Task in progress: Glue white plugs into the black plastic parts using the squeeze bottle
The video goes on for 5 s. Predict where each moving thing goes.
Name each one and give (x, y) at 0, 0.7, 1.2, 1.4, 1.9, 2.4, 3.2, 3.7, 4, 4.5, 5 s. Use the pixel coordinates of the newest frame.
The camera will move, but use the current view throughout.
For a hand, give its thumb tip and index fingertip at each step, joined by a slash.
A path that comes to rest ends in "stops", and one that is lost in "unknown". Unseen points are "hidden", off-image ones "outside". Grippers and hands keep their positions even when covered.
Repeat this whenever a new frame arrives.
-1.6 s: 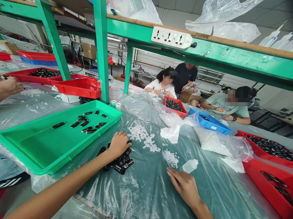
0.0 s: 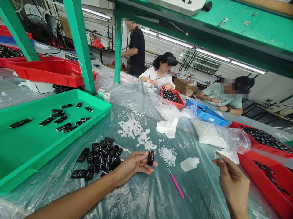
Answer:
translucent squeeze bottle: (190, 164) (190, 164) (192, 164) (191, 163) (193, 165) (180, 170) (178, 176) stops
black plastic part: (151, 158) (151, 163) (156, 172) (155, 174) (155, 172) (155, 173) (155, 173) (154, 173) (154, 174) stops
left hand: (149, 152)/(157, 155) (158, 170)/(159, 164) (159, 178)/(160, 170) (159, 181)/(157, 177) (162, 179)/(161, 173) (160, 180)/(163, 170) (160, 179)/(163, 173) (158, 179)/(163, 173) (157, 180)/(162, 174) (155, 184)/(156, 179) (157, 180)/(163, 179)
right hand: (219, 160)/(217, 154) (189, 168)/(185, 157) (194, 169)/(186, 156) (194, 168)/(189, 155) (198, 161)/(191, 163) (189, 164)/(180, 164) (179, 174)/(176, 170) (177, 177)/(176, 171) (177, 179)/(176, 172) (176, 181)/(175, 172) (177, 178)/(176, 171)

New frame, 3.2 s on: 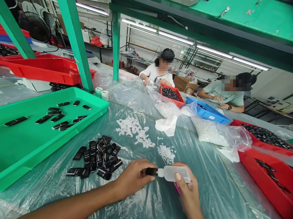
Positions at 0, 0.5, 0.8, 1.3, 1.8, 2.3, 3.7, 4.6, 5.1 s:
translucent squeeze bottle: (175, 174) (174, 176) (174, 176) (175, 178) (177, 178) (177, 177) (177, 177) (191, 165) (190, 165)
left hand: (157, 177)/(160, 171) (155, 178)/(160, 171) (154, 178)/(159, 172) (152, 182)/(153, 178) (154, 179)/(160, 177) (155, 179)/(161, 175) (154, 180)/(161, 176) (152, 173)/(155, 168) (153, 171)/(157, 167)
right hand: (176, 172)/(173, 168) (174, 176)/(173, 169) (174, 177)/(173, 170) (173, 179)/(172, 170) (174, 177)/(173, 169) (177, 176)/(175, 170) (177, 172)/(175, 168) (195, 158)/(186, 165) (194, 159)/(186, 165)

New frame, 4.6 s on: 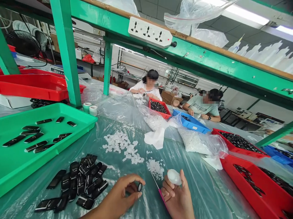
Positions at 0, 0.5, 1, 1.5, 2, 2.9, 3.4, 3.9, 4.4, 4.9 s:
translucent squeeze bottle: (174, 177) (174, 178) (165, 182) (164, 187) (164, 189) (162, 191) (163, 189) (165, 186) (163, 191) (164, 193)
black plastic part: (139, 187) (139, 186) (141, 188) (141, 190) (141, 190) (139, 194) (137, 194) (139, 193) stops
left hand: (140, 193)/(144, 186) (141, 191)/(145, 185) (142, 194)/(149, 184) (143, 197)/(151, 185) (143, 198)/(151, 186) (141, 199)/(143, 197) (144, 196)/(151, 189) (144, 200)/(146, 192) (144, 202)/(144, 195) (144, 200)/(145, 192)
right hand: (181, 170)/(173, 179) (180, 171)/(174, 179) (173, 174)/(164, 176) (167, 180)/(162, 180) (166, 185)/(164, 182) (164, 188)/(161, 186) (165, 182)/(161, 184) (170, 178)/(162, 182) (164, 188)/(163, 185) (164, 191)/(163, 186)

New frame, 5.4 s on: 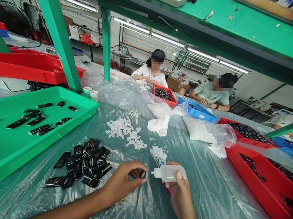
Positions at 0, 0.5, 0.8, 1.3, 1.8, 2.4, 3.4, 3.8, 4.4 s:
translucent squeeze bottle: (170, 173) (176, 167) (188, 156) (188, 154) (173, 165) (166, 173) (167, 178) (176, 160) (183, 158)
black plastic part: (141, 174) (141, 175) (141, 175) (137, 179) (141, 172) (141, 173) (141, 172) (141, 171) (140, 174)
left hand: (146, 178)/(148, 173) (145, 177)/(148, 174) (145, 177)/(149, 176) (146, 187)/(140, 182) (148, 178)/(146, 176) (145, 178)/(144, 173) (145, 177)/(144, 172) (144, 176)/(144, 171) (143, 179)/(144, 175)
right hand: (177, 170)/(168, 166) (184, 167)/(175, 159) (188, 159)/(186, 151) (187, 154)/(187, 148) (179, 163)/(171, 160) (171, 167)/(163, 166) (167, 175)/(164, 170) (178, 163)/(173, 155) (182, 158)/(186, 152)

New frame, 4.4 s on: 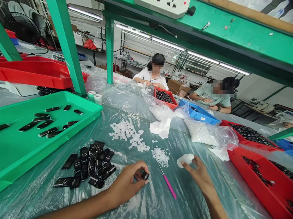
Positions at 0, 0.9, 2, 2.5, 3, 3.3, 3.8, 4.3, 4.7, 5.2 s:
pink-handled needle tool: (168, 184) (168, 184) (168, 184) (168, 184) (168, 184) (168, 184) (168, 184) (164, 176) (163, 183) (162, 183)
small white plug: hidden hidden hidden hidden hidden hidden hidden (161, 167) (152, 175) (152, 176)
right hand: (184, 160)/(188, 155) (150, 151)/(146, 152) unknown

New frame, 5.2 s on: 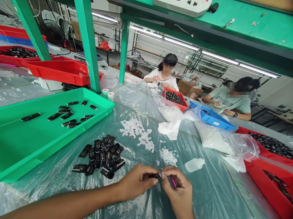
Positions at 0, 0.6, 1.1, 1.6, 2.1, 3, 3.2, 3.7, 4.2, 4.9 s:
small white plug: (161, 175) (160, 174) (159, 170) (160, 173) (164, 180) (161, 173) (160, 173) (159, 170) hidden hidden
left hand: (161, 180)/(163, 186) (160, 179)/(160, 188) (159, 175)/(161, 184) (160, 177)/(162, 184) (159, 184)/(164, 189) (160, 179)/(167, 181) (161, 179)/(168, 180) (161, 177)/(164, 184) (157, 165)/(164, 180) (159, 176)/(162, 182)
right hand: (163, 175)/(165, 178) (163, 175)/(162, 175) (162, 180)/(158, 172) (164, 173)/(162, 173) (163, 174)/(161, 171) (164, 174)/(162, 172) (164, 176)/(161, 172) (162, 176)/(160, 170) (161, 173)/(159, 168) (158, 175)/(158, 168)

